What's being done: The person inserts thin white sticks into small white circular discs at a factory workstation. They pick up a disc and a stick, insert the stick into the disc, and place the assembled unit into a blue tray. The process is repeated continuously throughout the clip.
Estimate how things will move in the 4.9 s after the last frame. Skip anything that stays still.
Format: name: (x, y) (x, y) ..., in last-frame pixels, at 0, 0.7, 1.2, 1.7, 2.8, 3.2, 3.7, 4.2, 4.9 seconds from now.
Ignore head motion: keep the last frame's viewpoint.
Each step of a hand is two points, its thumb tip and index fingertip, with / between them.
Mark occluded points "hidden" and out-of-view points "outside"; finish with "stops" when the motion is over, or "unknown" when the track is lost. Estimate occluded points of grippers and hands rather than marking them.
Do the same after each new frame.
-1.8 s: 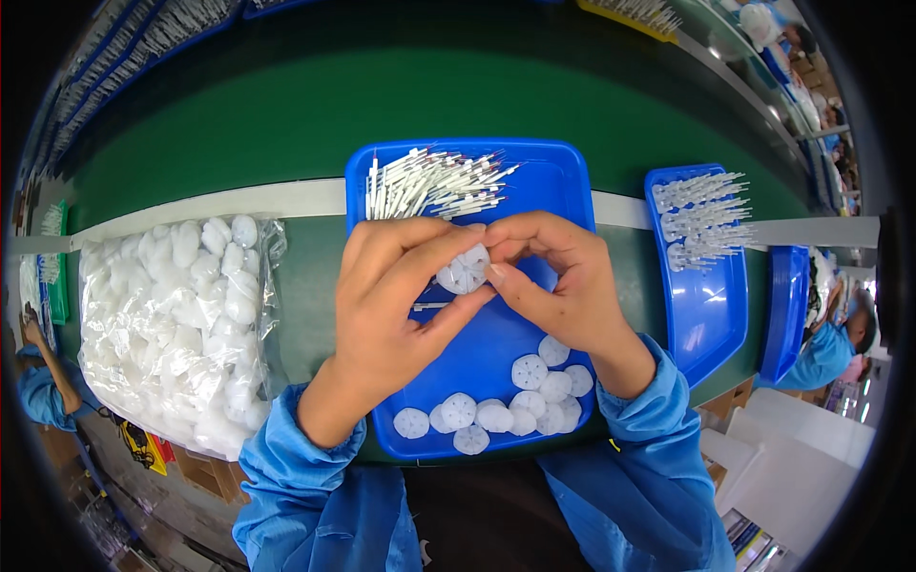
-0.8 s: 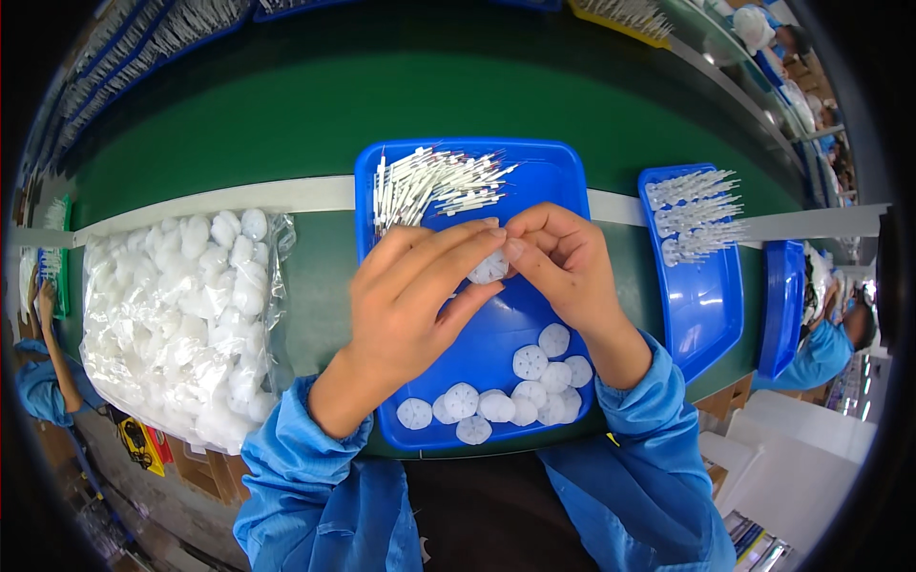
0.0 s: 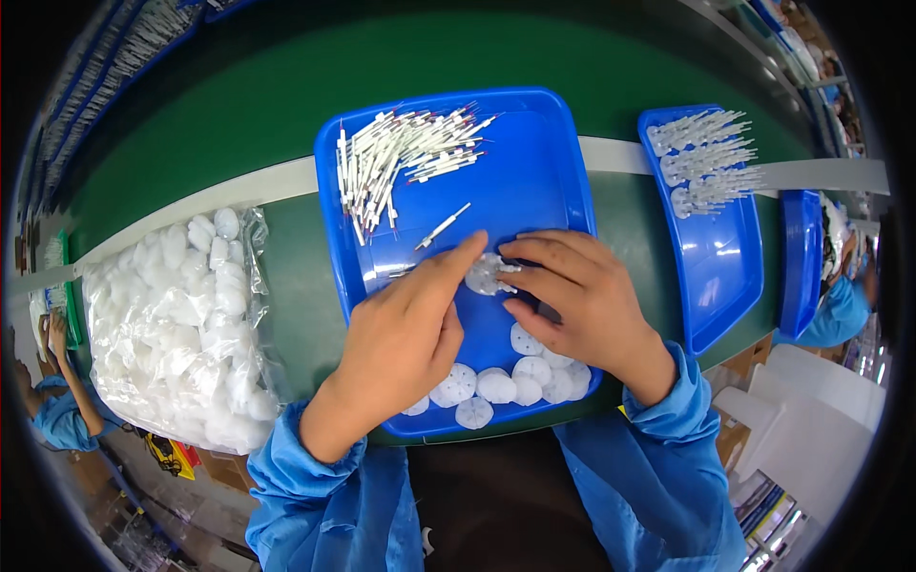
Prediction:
white perforated disc with sticks: (487, 273) (563, 297) (733, 208) stops
white perforated disc: hidden hidden hidden hidden (430, 195) (422, 198) (428, 211) (436, 214) (466, 233)
thin white stick: hidden hidden hidden hidden (465, 208) (469, 222) (463, 214) (473, 205) (468, 244)
left hand: (441, 304)/(478, 238) (441, 306)/(441, 287) (420, 313)/(423, 310) (448, 313)/(451, 290) (422, 222)/(413, 150) (422, 215)/(418, 171) (426, 226)/(433, 181) (451, 250)/(432, 190) (448, 257)/(464, 208)
right hand: (522, 299)/(516, 281) (583, 296)/(589, 288) (731, 219)/(734, 224) (550, 254)/(549, 245) (474, 223)/(470, 190) (482, 238)/(472, 213) (465, 235)/(471, 216) (463, 223)/(468, 202) (483, 240)/(478, 201)

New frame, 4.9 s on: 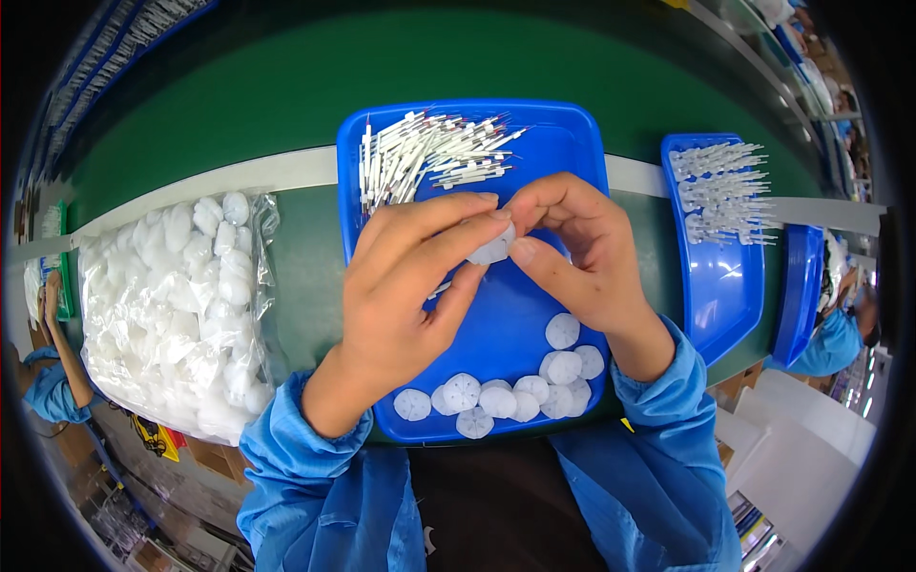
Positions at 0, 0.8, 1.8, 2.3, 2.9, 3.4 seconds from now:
white perforated disc: (491, 243) (458, 246) (404, 206) (432, 222) (423, 214) (439, 227)
thin white stick: (492, 254) (484, 303) (440, 261) (472, 274) (463, 251) (472, 248)
thin white stick: hidden hidden (465, 218) (491, 239) (478, 233) (470, 224)
left hand: (468, 264)/(494, 218) (454, 247)/(481, 216) (415, 223)/(411, 172) (436, 236)/(439, 189) (419, 229)/(429, 185) (429, 236)/(447, 195)
right hand: (508, 251)/(506, 211) (499, 167)/(503, 165) (527, 225)/(516, 203) (498, 242)/(489, 228) (492, 252)/(484, 227) (474, 242)/(485, 229)

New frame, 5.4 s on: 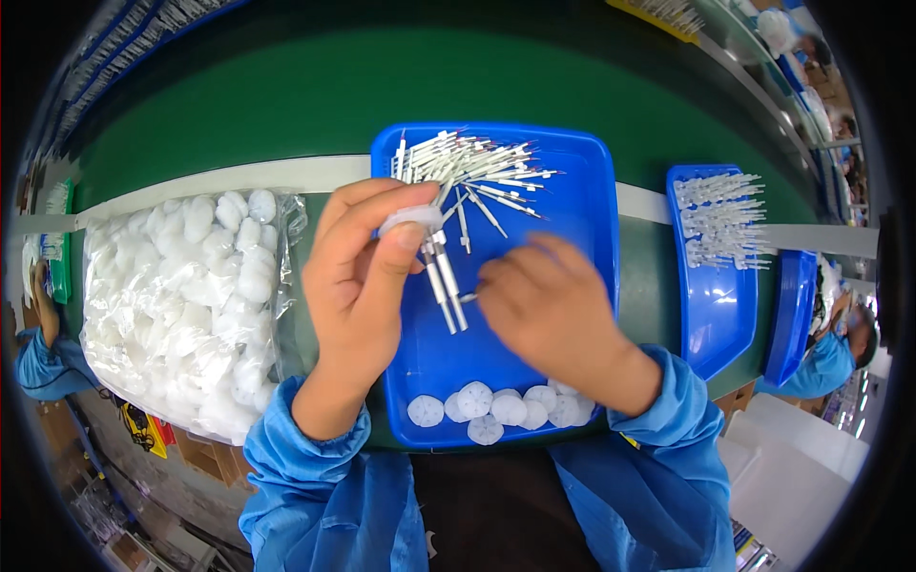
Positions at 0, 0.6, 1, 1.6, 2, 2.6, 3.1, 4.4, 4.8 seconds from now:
white perforated disc: (411, 222) (455, 229) (477, 241) (475, 248) (487, 262) (500, 269) (429, 220) (460, 227) (481, 238)
thin white stick: (451, 286) (499, 276) hidden hidden hidden hidden hidden hidden hidden
thin white stick: (438, 290) (480, 287) (486, 291) hidden hidden hidden hidden hidden hidden
thin white stick: (469, 297) (511, 251) (497, 248) (498, 238) hidden hidden hidden hidden hidden
left hand: (412, 232)/(427, 193) (453, 247)/(462, 207) (454, 255)/(479, 217) (477, 274)/(477, 224) (484, 285)/(493, 231) (490, 283)/(516, 239) (447, 258)/(449, 209) (442, 248)/(459, 206) (460, 257)/(485, 220)
right hand: (494, 302)/(494, 292) (515, 269)/(508, 243) (496, 263)/(507, 250) (501, 258)/(509, 242) (507, 269)/(509, 229) (516, 279)/(521, 238) (497, 250)/(501, 246) (517, 262)/(515, 244) (503, 254)/(516, 244)

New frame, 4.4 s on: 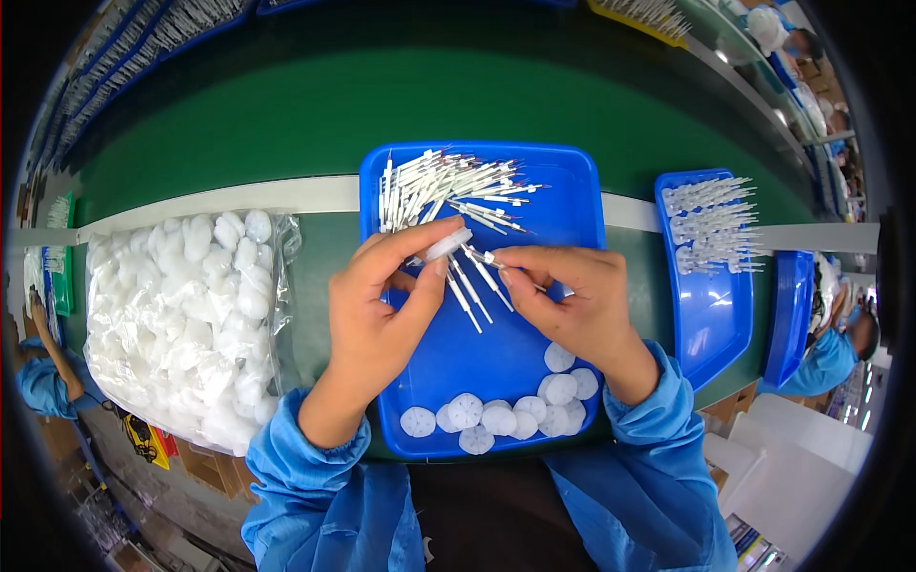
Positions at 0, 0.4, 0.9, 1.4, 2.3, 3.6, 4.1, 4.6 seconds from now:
white perforated disc: (447, 245) (467, 255) (465, 268) (468, 268) (487, 282) (445, 252) (445, 246) (457, 255)
thin white stick: (501, 265) (512, 269) (483, 260) hidden hidden hidden hidden hidden
thin white stick: hidden hidden hidden hidden hidden (496, 267) (488, 261) (482, 253)
left hand: (430, 265)/(445, 225) (447, 273)/(470, 238) (456, 289)/(466, 249) (466, 296)/(464, 242) (478, 304)/(491, 260) (432, 273)/(445, 217) (432, 268)/(446, 227) (449, 277)/(457, 239)
right hand: (504, 277)/(501, 260) (490, 269)/(502, 259) (489, 274)/(501, 267) (496, 280)/(499, 241) (505, 270)/(509, 256) (503, 282)/(500, 259) (501, 280)/(494, 260) (494, 267)/(504, 257)

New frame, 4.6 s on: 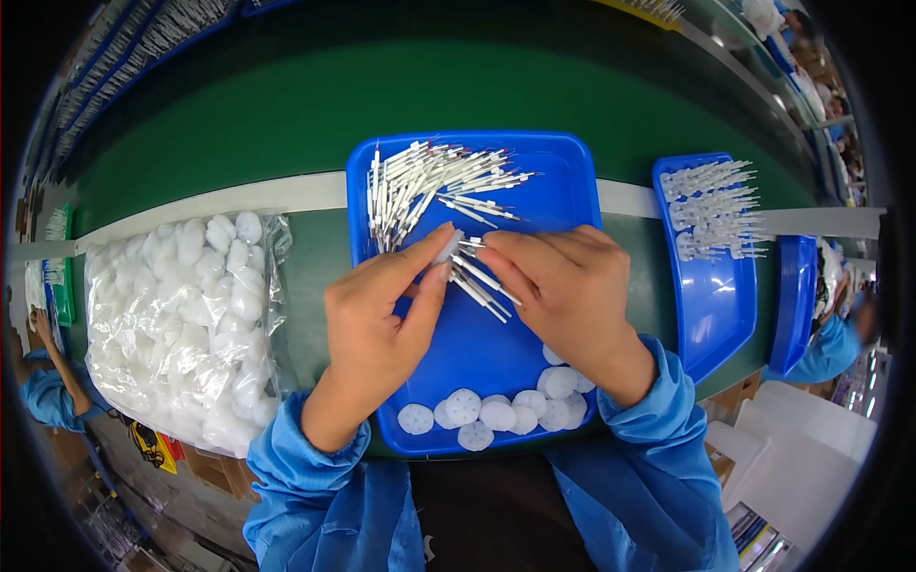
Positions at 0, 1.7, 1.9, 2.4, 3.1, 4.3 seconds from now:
white perforated disc: (448, 247) (474, 283) (476, 280) (494, 314) (630, 299) hidden
left hand: (441, 271)/(447, 232) (474, 305)/(479, 246) (476, 309)/(481, 248) (457, 326)/(485, 292) (437, 348)/(448, 325) (442, 372)/(444, 354)
right hand: (487, 259)/(497, 248) (491, 283)/(485, 252) (494, 281)/(491, 254) (524, 321)/(517, 306) (645, 314)/(652, 304) (485, 209)/(476, 199)

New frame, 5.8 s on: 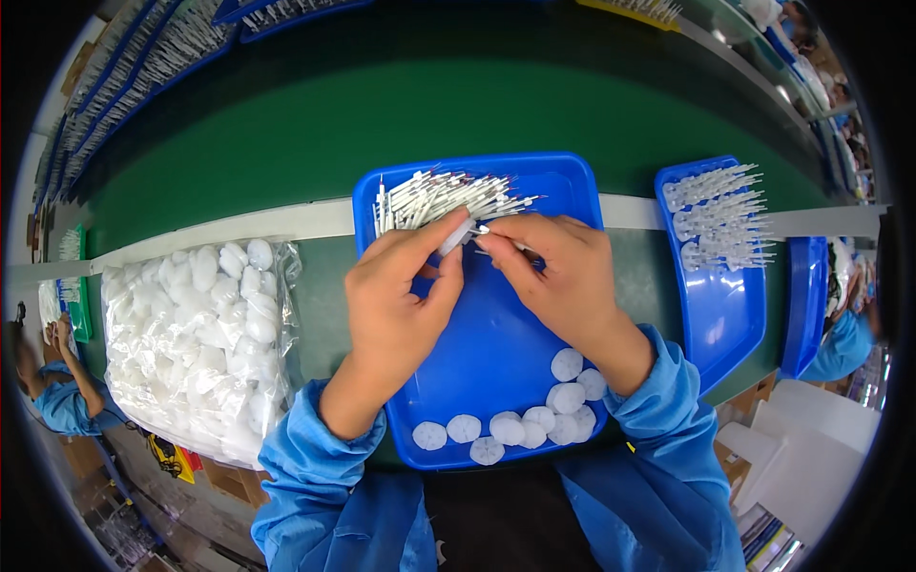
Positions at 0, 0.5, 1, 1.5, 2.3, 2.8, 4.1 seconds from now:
white perforated disc: (457, 236) (463, 238) (471, 255) (479, 260) (438, 250) (443, 239) (468, 263)
thin white stick: (501, 239) (486, 232) hidden hidden (455, 300) (480, 279) (508, 260)
thin white stick: hidden hidden hidden hidden (532, 235) (494, 255) (506, 254)
left hand: (451, 253)/(460, 208) (476, 266)/(465, 207) (468, 276)/(470, 233) (478, 278)/(480, 233) (444, 252)/(444, 207) (445, 251)/(443, 210) (479, 288)/(467, 230)
right hand: (481, 248)/(491, 233) (489, 250)/(496, 234) (485, 266)/(486, 229) (494, 278)/(492, 235) (519, 265)/(517, 244) (503, 272)/(493, 246) (496, 262)/(496, 233)

